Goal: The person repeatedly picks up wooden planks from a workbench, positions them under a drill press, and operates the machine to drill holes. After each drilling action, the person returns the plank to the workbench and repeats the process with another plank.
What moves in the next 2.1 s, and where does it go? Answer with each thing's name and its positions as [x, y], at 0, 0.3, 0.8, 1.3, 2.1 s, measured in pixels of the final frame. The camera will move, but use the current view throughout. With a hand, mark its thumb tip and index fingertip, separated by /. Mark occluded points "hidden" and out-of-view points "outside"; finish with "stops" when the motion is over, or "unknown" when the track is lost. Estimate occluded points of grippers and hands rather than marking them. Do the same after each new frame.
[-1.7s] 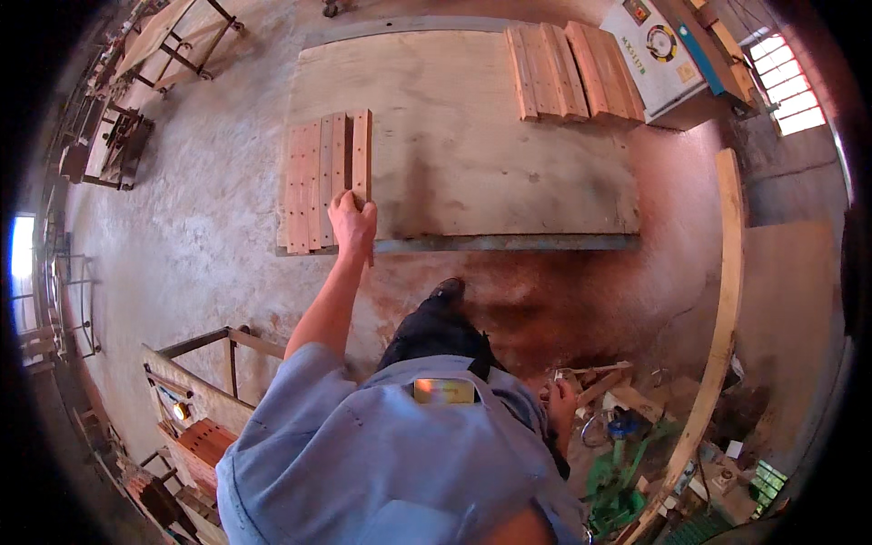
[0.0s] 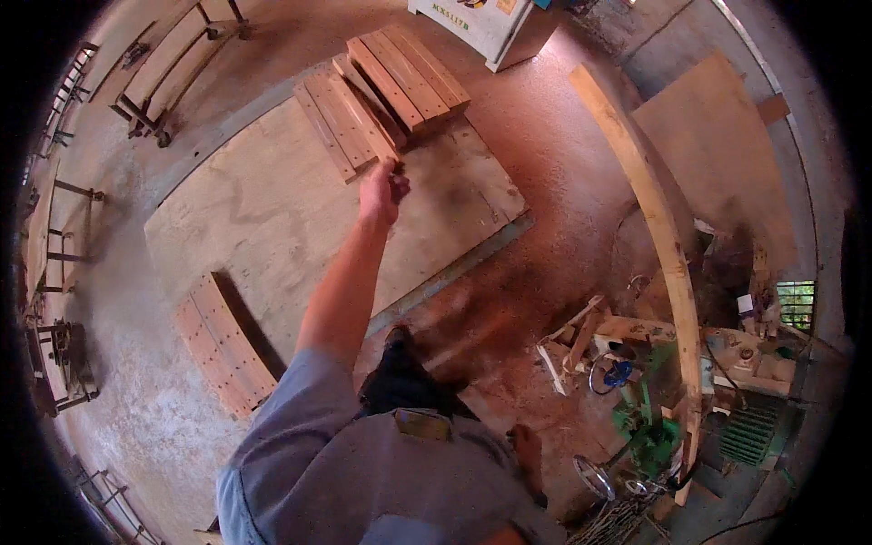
reddish wooden plank with holes: [365, 121] [434, 223] [558, 368] [639, 329] [667, 350]
left hand: [390, 162]/[394, 165] [457, 317]/[461, 303] [547, 309]/[546, 288] [644, 291]/[643, 288] [662, 315]/[658, 313]
right hand: [514, 429]/[513, 430] [504, 354]/[516, 333] [571, 429]/[575, 406] [645, 486]/[649, 476] [634, 500]/[632, 493]

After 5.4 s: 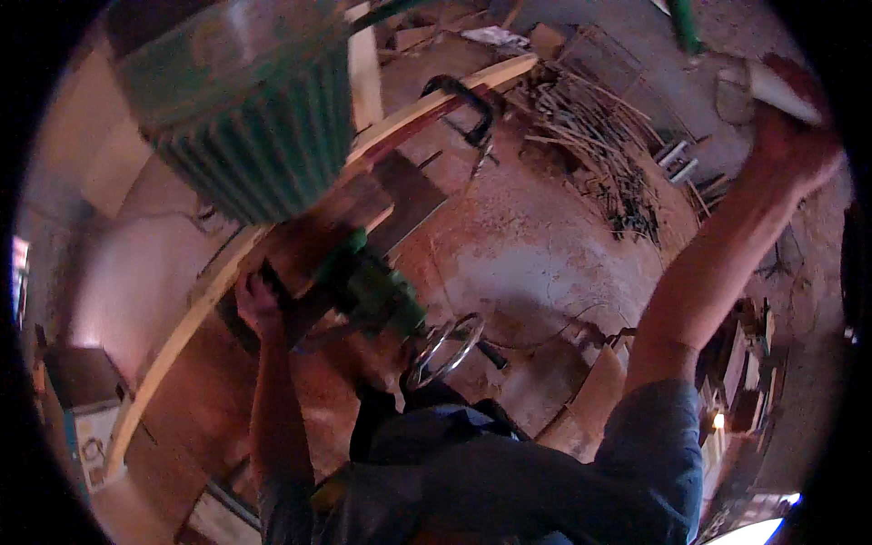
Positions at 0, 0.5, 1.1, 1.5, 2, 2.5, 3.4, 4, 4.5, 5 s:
reddish wooden plank with holes: [266, 243] [248, 254] [251, 248] [257, 245] [283, 225] [289, 214] [290, 225] [204, 377] [254, 444] outside
green drill feed lever with white handle: [688, 41] [663, 80] [637, 147] [608, 174] [584, 186] hidden hidden hidden hidden hidden
green ribbed drill press motor head: [245, 123] [276, 60] [281, 47] [256, 89] [268, 137] [279, 127] [221, 140] stops
left hand: [257, 273]/[250, 265] [250, 278]/[244, 269] [252, 277]/[249, 267] [250, 278]/[246, 268] [260, 271]/[252, 261] [255, 258]/[261, 262] [246, 270]/[253, 264] [155, 468]/[146, 446] [290, 503]/[277, 494] outside

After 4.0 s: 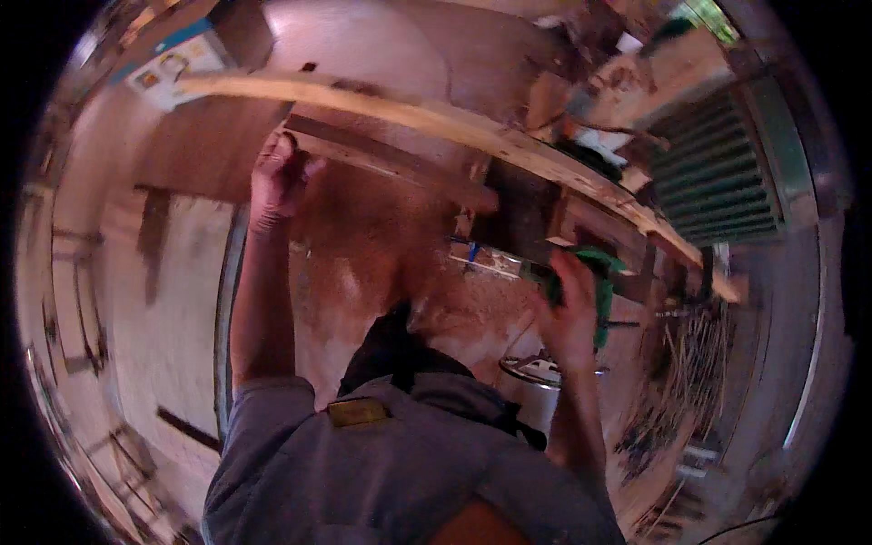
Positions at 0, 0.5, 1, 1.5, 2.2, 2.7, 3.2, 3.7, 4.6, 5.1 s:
reddish wooden plank with holes: [388, 163] [334, 242] [211, 371] [212, 410] [211, 419] [211, 419] [211, 419] hidden hidden hidden
reddish wooden plank with holes: hidden hidden [128, 250] [128, 250] [122, 249] [123, 257] [154, 287] [325, 336] [524, 165] [578, 192]
left hand: [282, 139]/[299, 120] [331, 319]/[321, 297] [207, 399]/[205, 402] [202, 423]/[191, 424] [146, 241]/[149, 248] [146, 250]/[153, 250] [186, 317]/[192, 298] [229, 275]/[245, 264] [448, 129]/[451, 127] [517, 164]/[509, 165]
right hand: [536, 291]/[558, 258] [368, 336]/[372, 315] [350, 336]/[350, 321] [318, 330]/[324, 325] [363, 361]/[370, 362] [367, 360]/[375, 354] [229, 331]/[221, 293] [428, 366]/[428, 340] [592, 405]/[589, 394] [619, 380]/[616, 372]

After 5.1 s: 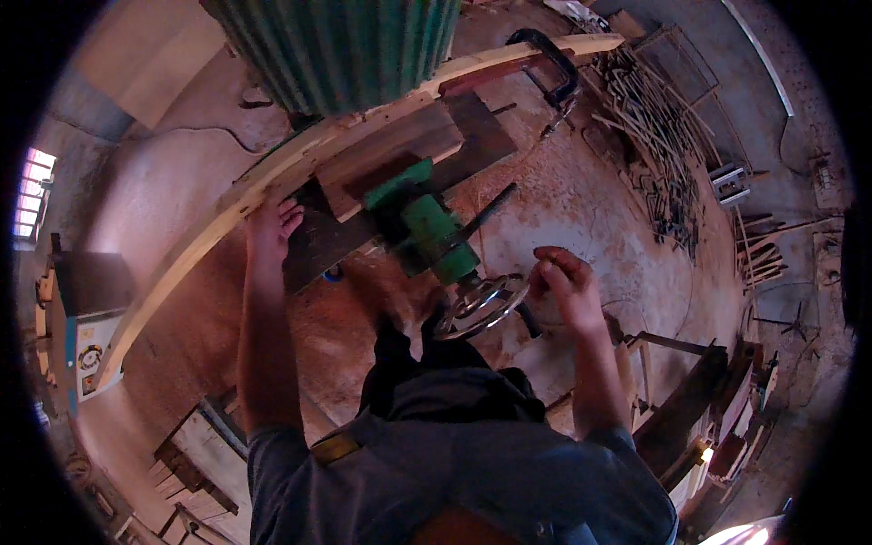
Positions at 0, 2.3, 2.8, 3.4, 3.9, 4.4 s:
green drill feed lever with white handle: hidden hidden hidden [776, 95] [729, 141] [662, 179]
green ribbed drill press motor head: [341, 48] [341, 48] [345, 55] [349, 61] [345, 67] [345, 72]
left hand: [275, 190]/[280, 191] [296, 194]/[292, 187] stops

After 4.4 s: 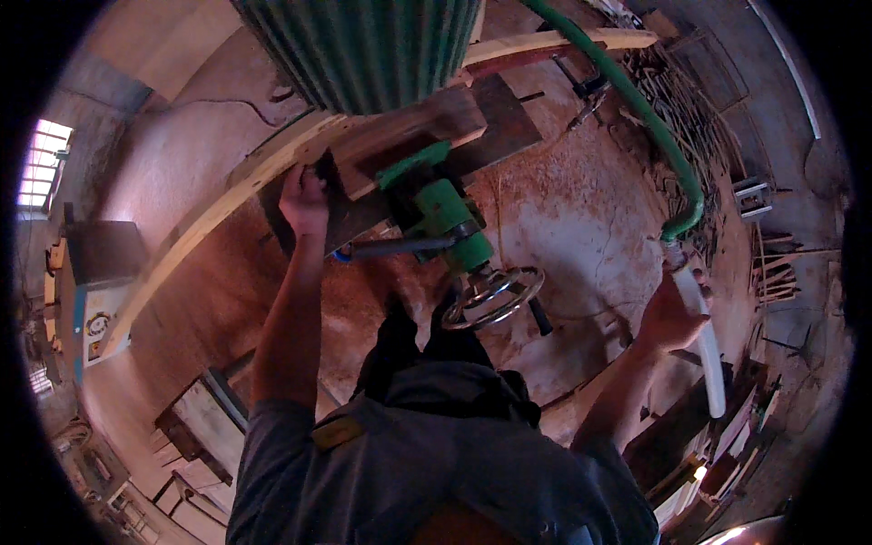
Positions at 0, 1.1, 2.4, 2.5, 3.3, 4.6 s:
reddish wooden plank with holes: [354, 129] [347, 127] [261, 401] [264, 405] [315, 532] [356, 542]
dark metal vise lever: [398, 247] [479, 218] hidden hidden hidden hidden
green ribbed drill press motor head: [361, 48] [175, 164] stops
left hand: [307, 171]/[304, 161] [306, 163]/[311, 169] [210, 436]/[201, 406] [215, 436]/[208, 407] [323, 524]/[326, 524] [366, 539]/[369, 542]
right hand: [711, 326]/[708, 293] [519, 141]/[513, 165] [337, 370]/[310, 350] [339, 377]/[316, 359] [323, 426]/[311, 411] [312, 418]/[307, 408]

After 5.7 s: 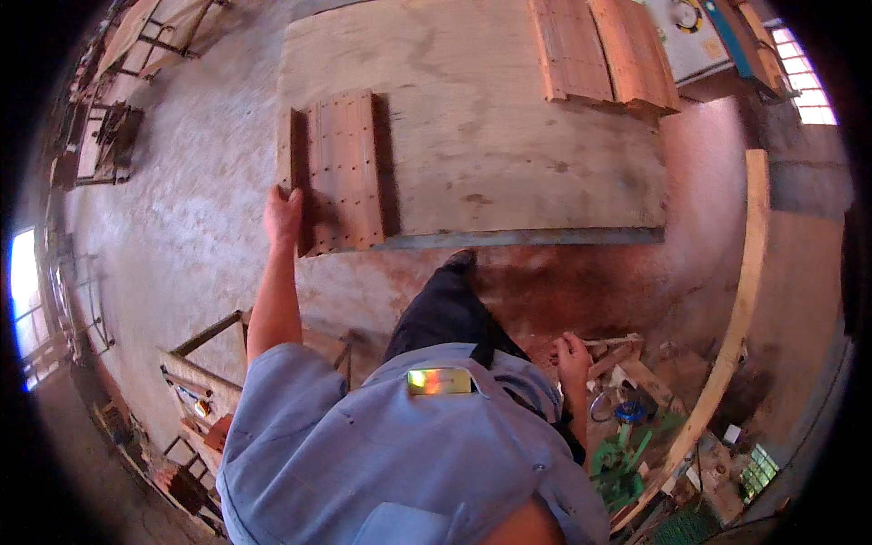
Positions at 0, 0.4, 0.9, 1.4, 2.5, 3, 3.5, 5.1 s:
reddish wooden plank with holes: [287, 170] [287, 173] [387, 161] [380, 158] [372, 161] [372, 161] [372, 161] hidden
reddish wooden plank with holes: [548, 48] [548, 48] [548, 48] [548, 48] [548, 48] [541, 40] [596, 149] [678, 404]
left hand: [296, 194]/[282, 192] [301, 182]/[290, 185] [394, 176]/[379, 174] [389, 171]/[373, 168] [452, 135]/[437, 116] [545, 89]/[538, 97] [589, 217]/[585, 221] [703, 358]/[700, 354]
right hand: [559, 341]/[560, 334] [555, 346]/[556, 339] [560, 350]/[561, 344] [555, 349]/[555, 344] [556, 353]/[554, 351] [548, 387]/[548, 383] [595, 327]/[600, 317] [583, 527]/[583, 522]

